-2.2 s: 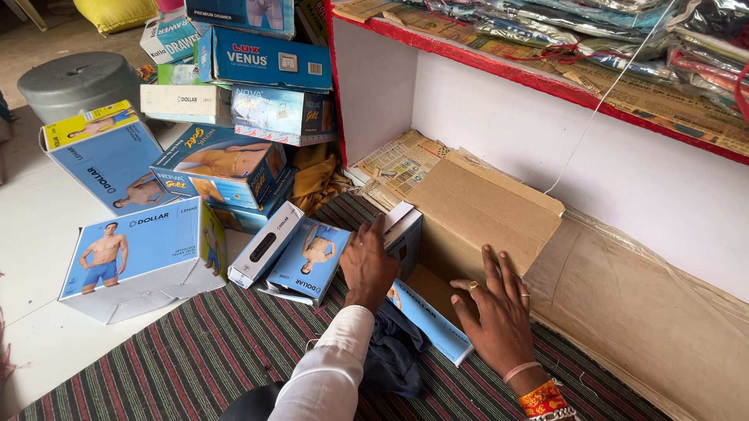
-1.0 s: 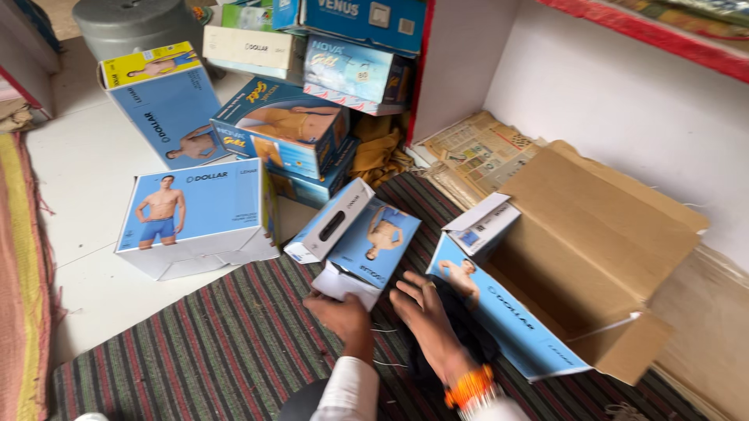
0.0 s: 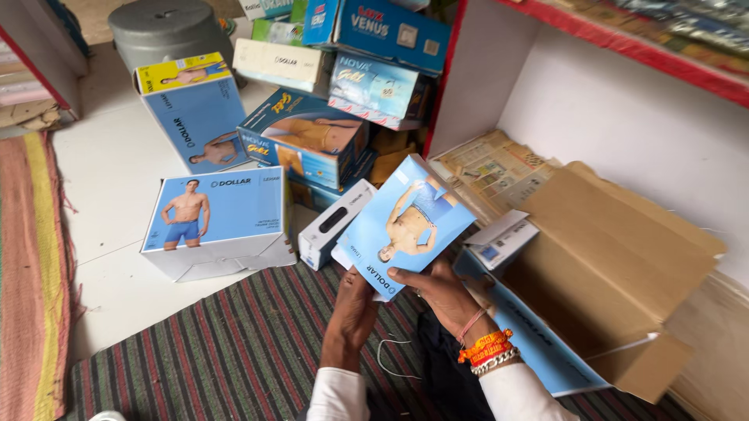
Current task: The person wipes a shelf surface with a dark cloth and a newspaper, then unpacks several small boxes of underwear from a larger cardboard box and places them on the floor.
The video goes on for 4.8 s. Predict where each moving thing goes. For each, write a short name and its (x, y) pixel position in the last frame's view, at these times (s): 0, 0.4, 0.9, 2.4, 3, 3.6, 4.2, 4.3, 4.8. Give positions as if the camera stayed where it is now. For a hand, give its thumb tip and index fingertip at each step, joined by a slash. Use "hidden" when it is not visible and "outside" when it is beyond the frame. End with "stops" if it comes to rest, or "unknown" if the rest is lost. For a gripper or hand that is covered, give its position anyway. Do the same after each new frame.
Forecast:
small blue Dollar underwear box: (405, 226) (560, 190) (617, 221) (555, 244) (597, 225) (555, 203) (539, 238) (556, 226) (572, 307)
dark cloth: (447, 368) (447, 368) (447, 368) (434, 245) (628, 267) (546, 254) (488, 242) (509, 275) (446, 185)
dark underwear in plastic packet: hidden (434, 240) (387, 267) hidden (424, 305) stops
left hand: (371, 263)/(382, 261) (393, 265)/(401, 261) (372, 290)/(363, 290) (412, 247)/(403, 218) (606, 278)/(590, 224) (538, 270)/(524, 221) (480, 218)/(475, 194) (499, 240)/(495, 215) (430, 155)/(439, 143)
right hand: (394, 272)/(396, 242) (565, 204)/(549, 188) (671, 232)/(635, 207) (605, 269)/(597, 240) (623, 264)/(606, 237) (586, 260)/(577, 245) (609, 244)/(584, 228) (626, 237)/(594, 224) (647, 319)/(605, 249)

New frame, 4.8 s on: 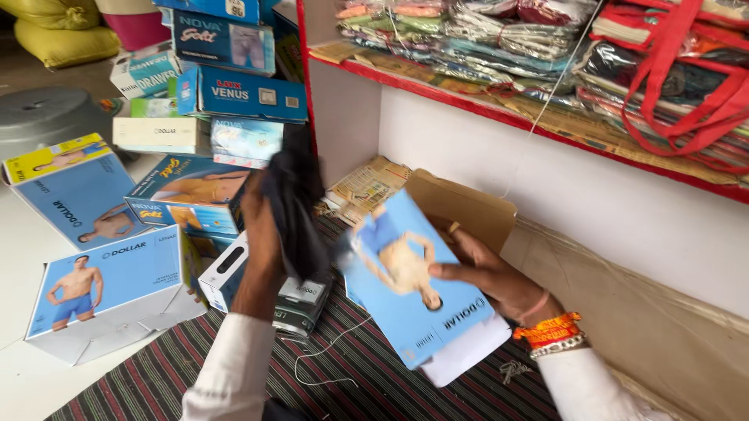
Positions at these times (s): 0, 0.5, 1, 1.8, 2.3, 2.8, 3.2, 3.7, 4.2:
small blue Dollar underwear box: (415, 278) (419, 293) (453, 311) (476, 213) (461, 218) (453, 203) (409, 237) (426, 252) (459, 246)
dark cloth: (297, 205) (332, 277) (410, 251) (424, 234) (433, 239) (299, 276) (203, 369) (230, 344) (230, 344)
dark underwear in plastic packet: (300, 306) (300, 306) (300, 306) (300, 306) (300, 306) (300, 306) (300, 306) (277, 282) (305, 269)
left hand: (283, 184)/(293, 173) (348, 247)/(357, 230) (404, 254)/(408, 226) (396, 258)/(403, 219) (428, 267)/(413, 217) (283, 279)/(275, 254) (253, 325)/(220, 314) (307, 308)/(293, 284) (264, 283)/(266, 275)
right hand: (432, 267)/(417, 228) (430, 295)/(417, 234) (425, 278)/(438, 252) (490, 207)/(474, 196) (465, 220)/(437, 215) (491, 198)/(467, 190) (418, 249)/(429, 242) (432, 271)/(438, 257) (466, 264)/(465, 251)

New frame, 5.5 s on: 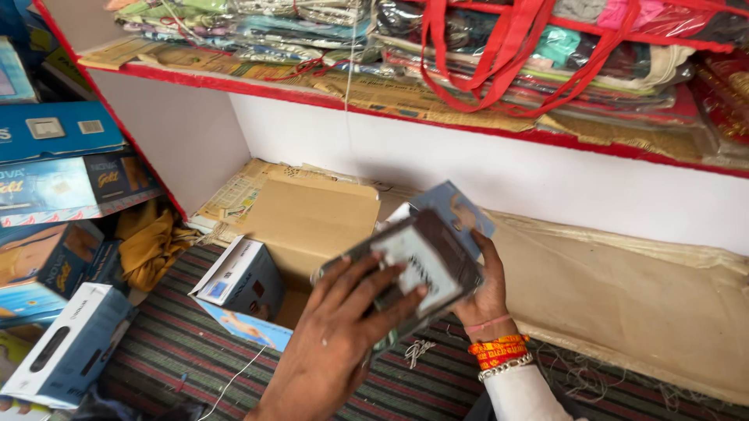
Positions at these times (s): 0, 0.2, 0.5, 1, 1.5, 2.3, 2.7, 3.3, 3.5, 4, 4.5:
small blue Dollar underwear box: (451, 213) (450, 229) (447, 229) (438, 221) (427, 241) (408, 229) (404, 230) (404, 218) (381, 226) (374, 237) (370, 239)
dark underwear in plastic packet: (404, 278) (401, 306) (412, 303) (379, 285) (351, 278) (377, 320) (385, 318) (331, 286) (317, 288) (345, 301) (347, 277)
left hand: (364, 334)/(420, 291) (360, 353)/(422, 316) (356, 352)/(416, 313) (366, 341)/(396, 298) (344, 339)/(360, 281) (373, 377)/(393, 338) (340, 369)/(381, 317) (330, 342)/(363, 296) (345, 328)/(372, 284) (342, 324)/(339, 298) (386, 321)/(362, 276)
right hand: (479, 232)/(451, 223) (488, 235)/(460, 229) (479, 237)/(461, 223) (466, 239)/(447, 228) (460, 243)/(460, 218) (438, 262)/(447, 225) (443, 269)/(446, 218) (422, 273)/(436, 210) (400, 291)/(416, 217) (404, 291)/(410, 225) (411, 293)/(407, 225)

